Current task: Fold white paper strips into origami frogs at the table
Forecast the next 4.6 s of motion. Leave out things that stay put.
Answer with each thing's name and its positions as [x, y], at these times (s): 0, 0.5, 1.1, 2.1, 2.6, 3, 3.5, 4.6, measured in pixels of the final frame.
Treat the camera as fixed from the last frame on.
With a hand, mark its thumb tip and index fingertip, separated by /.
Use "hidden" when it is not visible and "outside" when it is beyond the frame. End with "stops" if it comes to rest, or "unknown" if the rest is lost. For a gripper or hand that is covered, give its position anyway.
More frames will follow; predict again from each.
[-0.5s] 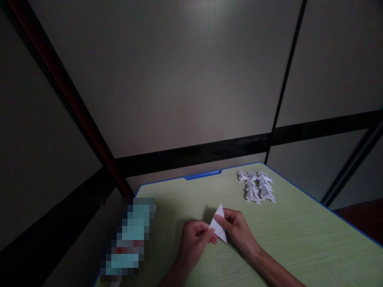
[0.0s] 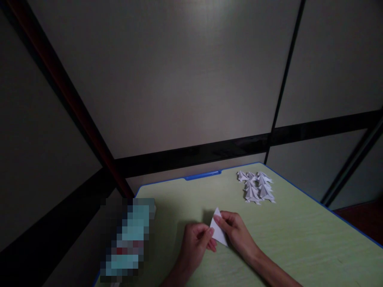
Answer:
white paper strip: [218, 228] [216, 226] [210, 220] [213, 221] [212, 253] [206, 244] [201, 216] [219, 225]
left hand: [216, 227]/[217, 243] [212, 224]/[213, 238] [206, 219]/[209, 233] [211, 224]/[215, 233] [205, 232]/[202, 232] [198, 225]/[194, 237] [192, 211]/[191, 224] [216, 230]/[219, 231]
right hand: [214, 216]/[218, 230] [213, 218]/[222, 233] [212, 220]/[218, 234] [216, 218]/[222, 231] [214, 242]/[220, 247] [217, 236]/[222, 242] [228, 207]/[231, 219] [216, 218]/[221, 229]

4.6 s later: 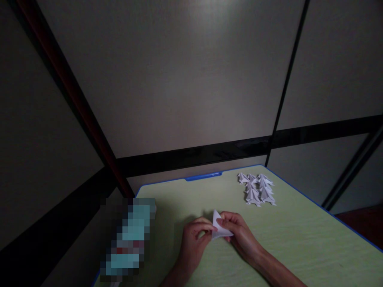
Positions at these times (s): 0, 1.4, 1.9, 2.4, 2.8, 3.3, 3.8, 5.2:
white paper strip: [220, 226] [207, 217] [212, 225] [212, 225] [212, 228] [216, 226] [216, 227] [211, 220]
left hand: [216, 231]/[220, 233] [203, 216]/[204, 222] [212, 223]/[210, 227] [217, 227]/[217, 229] [208, 224]/[209, 225] [209, 220]/[213, 226] [212, 222]/[214, 226] [204, 217]/[204, 224]
right hand: [217, 219]/[221, 230] [218, 219]/[214, 210] [214, 236]/[210, 236] [211, 227]/[211, 236] [210, 226]/[212, 236] [211, 225]/[217, 234] [210, 223]/[212, 235] [207, 225]/[214, 236]

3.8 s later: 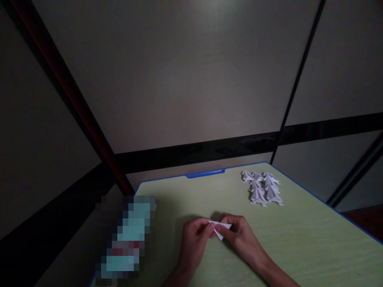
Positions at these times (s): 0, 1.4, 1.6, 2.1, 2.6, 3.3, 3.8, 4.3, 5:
white paper strip: [220, 229] [214, 221] [214, 222] [215, 223] [216, 222] [214, 227] [211, 246] [215, 235] [212, 217]
left hand: [215, 223]/[217, 228] [207, 218]/[206, 225] [207, 217]/[208, 226] [207, 218]/[208, 227] [208, 218]/[209, 228] [215, 224]/[213, 239] [212, 222]/[205, 237] [209, 218]/[209, 239] [209, 220]/[209, 212]
right hand: [213, 225]/[215, 237] [209, 226]/[217, 237] [212, 224]/[215, 238] [215, 221]/[222, 230] [223, 209]/[225, 230] [216, 219]/[220, 235] [210, 235]/[214, 251] [214, 222]/[217, 243] [214, 221]/[222, 239]

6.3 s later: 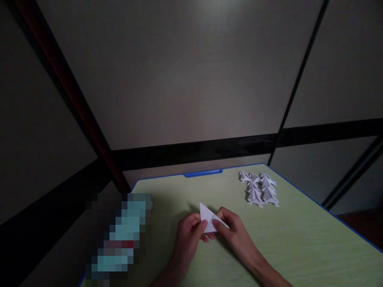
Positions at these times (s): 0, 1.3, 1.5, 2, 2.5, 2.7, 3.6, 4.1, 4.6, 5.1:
white paper strip: [209, 220] [211, 234] [213, 240] [217, 229] [214, 227] [211, 235] [212, 212] [216, 211] [200, 213] [215, 248]
left hand: [210, 220]/[211, 224] [211, 230]/[211, 235] [211, 228]/[209, 234] [207, 228]/[204, 230] [208, 227]/[205, 215] [207, 223]/[207, 218] [205, 220]/[199, 213] [212, 227]/[204, 215] [185, 209]/[179, 214] [208, 222]/[205, 220]
right hand: [214, 221]/[218, 228] [208, 248]/[220, 252] [213, 236]/[219, 249] [226, 209]/[227, 222] [216, 218]/[222, 227] [211, 226]/[216, 233] [225, 209]/[229, 215] [224, 210]/[230, 217] [221, 220]/[227, 223] [213, 228]/[213, 233]

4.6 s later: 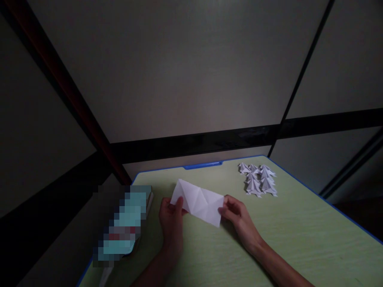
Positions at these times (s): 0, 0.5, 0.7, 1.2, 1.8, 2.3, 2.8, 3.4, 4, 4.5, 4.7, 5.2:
white paper strip: [199, 203] [213, 234] [213, 233] [217, 228] [217, 229] [219, 237] [220, 242] [222, 243] [230, 241] [229, 244] [227, 242] [229, 239]
left hand: [184, 198]/[178, 204] [207, 211]/[204, 209] [208, 213]/[206, 210] [210, 215]/[210, 216] [208, 216]/[211, 210] [206, 219]/[211, 219] [215, 218]/[216, 222] [214, 219]/[216, 222] [217, 221]/[214, 223] [216, 219]/[216, 227] [215, 217]/[215, 226] [216, 220]/[215, 225]
right hand: [219, 209]/[225, 212] [211, 216]/[212, 221] [213, 212]/[215, 217] [216, 210]/[216, 211] [226, 208]/[226, 214] [226, 209]/[224, 211] [220, 217]/[220, 213] [218, 216]/[217, 213] [216, 215]/[218, 204] [215, 217]/[216, 202] [215, 217]/[216, 202] [217, 210]/[219, 199]

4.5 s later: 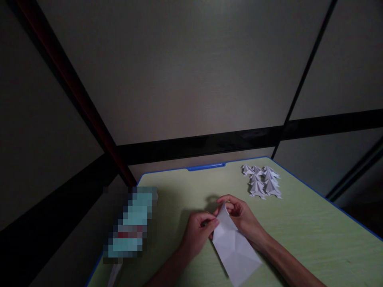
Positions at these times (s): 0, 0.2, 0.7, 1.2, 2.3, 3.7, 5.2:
white paper strip: [233, 245] [232, 244] [233, 240] [225, 239] [218, 229] [220, 241] [216, 228]
left hand: [220, 220]/[221, 229] [219, 219]/[219, 227] [220, 222]/[219, 227] [220, 219]/[215, 220] [213, 215]/[215, 212] [215, 216]/[214, 225] [208, 210]/[207, 218]
right hand: [220, 218]/[220, 204] [219, 219]/[220, 204] [221, 212]/[223, 201] [217, 221]/[219, 211] [226, 204]/[225, 207] [226, 210]/[221, 208] [225, 213]/[219, 201]

